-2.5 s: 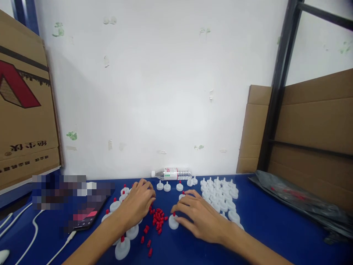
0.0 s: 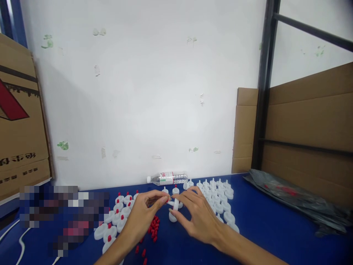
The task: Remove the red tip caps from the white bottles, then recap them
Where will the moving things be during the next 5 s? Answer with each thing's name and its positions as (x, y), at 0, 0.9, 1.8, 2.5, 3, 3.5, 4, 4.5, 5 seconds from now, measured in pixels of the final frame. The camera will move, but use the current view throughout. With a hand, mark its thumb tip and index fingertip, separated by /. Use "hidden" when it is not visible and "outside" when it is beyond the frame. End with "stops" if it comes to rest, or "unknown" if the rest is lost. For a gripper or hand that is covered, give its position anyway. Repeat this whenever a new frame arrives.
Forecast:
white nozzle lid: (176, 205) (176, 207) (175, 209) (187, 196) (184, 208) stops
white nozzle lid: (165, 191) (165, 191) (165, 191) (165, 191) (165, 191) (170, 191) (175, 191) (180, 191) (179, 195)
small red tip cap: (169, 199) (167, 204) hidden (183, 193) hidden hidden hidden (184, 201) (184, 201)
left hand: (170, 196)/(172, 197) (167, 203)/(171, 207) (163, 205)/(167, 216) (155, 200)/(154, 208) (147, 199)/(148, 206) (138, 206)/(147, 204) (149, 198)/(148, 208) (137, 208)/(149, 210) (142, 206)/(147, 212)
right hand: (174, 211)/(170, 199) (177, 213)/(171, 201) (177, 213)/(170, 197) (184, 193)/(186, 194) (182, 196)/(186, 200) (159, 192)/(162, 191) (156, 191)/(160, 194) (182, 190)/(178, 196) (181, 192)/(177, 198)

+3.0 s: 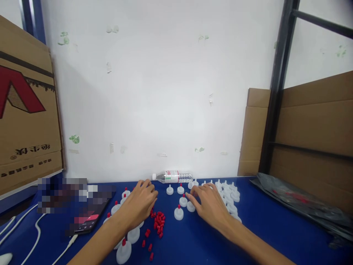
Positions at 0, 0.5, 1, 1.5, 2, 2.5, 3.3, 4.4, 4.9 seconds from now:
white nozzle lid: (170, 191) (176, 190) (181, 190) (187, 189) (186, 193) (184, 199) (182, 197) (181, 201) (180, 201)
small red tip cap: hidden hidden hidden hidden hidden hidden (171, 193) (173, 202) (173, 201)
left hand: (153, 195)/(153, 202) (144, 201)/(152, 200) (155, 194)/(154, 204) (143, 203)/(155, 206) (147, 202)/(152, 208) (158, 191)/(162, 193) (169, 193)/(175, 195) (169, 201)/(172, 215) (170, 201)/(170, 215)
right hand: (188, 195)/(191, 199) (165, 189)/(168, 189) (162, 188)/(165, 191) (189, 189)/(184, 195) (188, 191)/(183, 197) (185, 198)/(179, 196) (183, 204)/(177, 190) (190, 205)/(184, 211) (188, 208)/(181, 218)

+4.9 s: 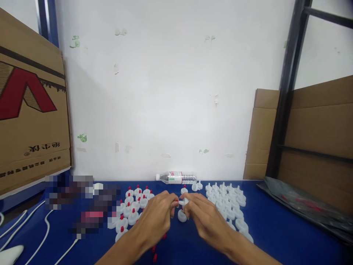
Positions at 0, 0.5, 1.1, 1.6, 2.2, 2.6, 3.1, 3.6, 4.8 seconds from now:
white nozzle lid: (185, 202) (195, 187) (197, 197) stops
white nozzle lid: (195, 188) (195, 188) (195, 188) (195, 188) (197, 188) (199, 185) (187, 196) (186, 201) (174, 203)
small red tip cap: (178, 202) (195, 182) (198, 191) stops
left hand: (174, 202)/(175, 216) (155, 194)/(156, 202) (154, 204)/(156, 210) (154, 198)/(157, 205) (158, 199)/(160, 204) (163, 196)/(163, 202) (172, 197)/(173, 199) (178, 201)/(178, 201) (168, 200)/(173, 205)
right hand: (193, 210)/(186, 220) (198, 188)/(194, 191) (203, 180)/(201, 193) (199, 190)/(194, 187) (199, 188)/(196, 195) (197, 188)/(198, 184) (188, 202)/(183, 193) (187, 208)/(184, 199) (201, 183)/(196, 182)

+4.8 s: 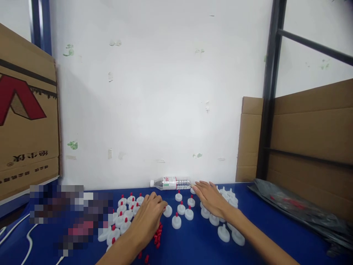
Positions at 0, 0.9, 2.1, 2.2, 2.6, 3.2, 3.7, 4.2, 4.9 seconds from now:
white nozzle lid: (193, 191) (194, 193) (179, 210) (178, 209) (175, 211) (175, 214) (181, 219) (188, 224) (182, 234)
left hand: (162, 207)/(167, 212) (151, 212)/(153, 221) (162, 210)/(176, 211) (165, 208)/(176, 209) (170, 208)/(175, 219) (170, 212)/(171, 222) (146, 210)/(147, 217) (143, 222)/(148, 225) (150, 210)/(153, 215)
right hand: (194, 188)/(190, 187) (193, 191)/(190, 196) (179, 216)/(175, 205) (180, 216)/(174, 206) (185, 215)/(175, 213) (181, 219)/(176, 219) (187, 200)/(181, 202) (182, 213)/(189, 226) (180, 226)/(185, 238)

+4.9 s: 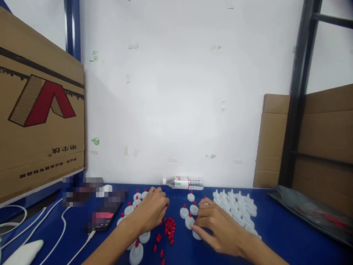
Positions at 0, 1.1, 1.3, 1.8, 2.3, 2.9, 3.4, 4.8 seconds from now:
white nozzle lid: hidden (214, 200) (214, 200) (212, 200) (216, 195) (201, 214) (191, 215) (194, 215)
left hand: (164, 206)/(167, 211) (164, 202)/(166, 209) (165, 202)/(167, 209) (167, 204)/(169, 210) (175, 199)/(178, 203) (191, 212)/(190, 219) (201, 231)/(202, 211) (206, 230)/(203, 210)
right hand: (195, 226)/(199, 238) (218, 196)/(215, 195) (219, 199)/(216, 199) (215, 198)/(210, 196) (208, 191)/(205, 189) (195, 212)/(191, 211) (201, 217)/(193, 222) (207, 219)/(196, 221)

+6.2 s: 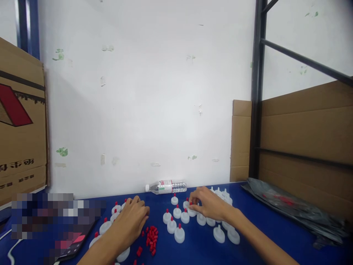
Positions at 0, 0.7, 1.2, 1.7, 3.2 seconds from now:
white nozzle lid: (199, 209) (199, 209) (200, 208) (186, 196) (175, 216)
left hand: (144, 213)/(147, 220) (143, 231)/(144, 228) (143, 221)/(146, 226) (155, 205)/(160, 209) (164, 214)/(168, 226)
right hand: (190, 207)/(192, 207) (194, 197)/(196, 199) (199, 215)/(198, 210) (186, 201)/(182, 191) (175, 223)/(167, 209)

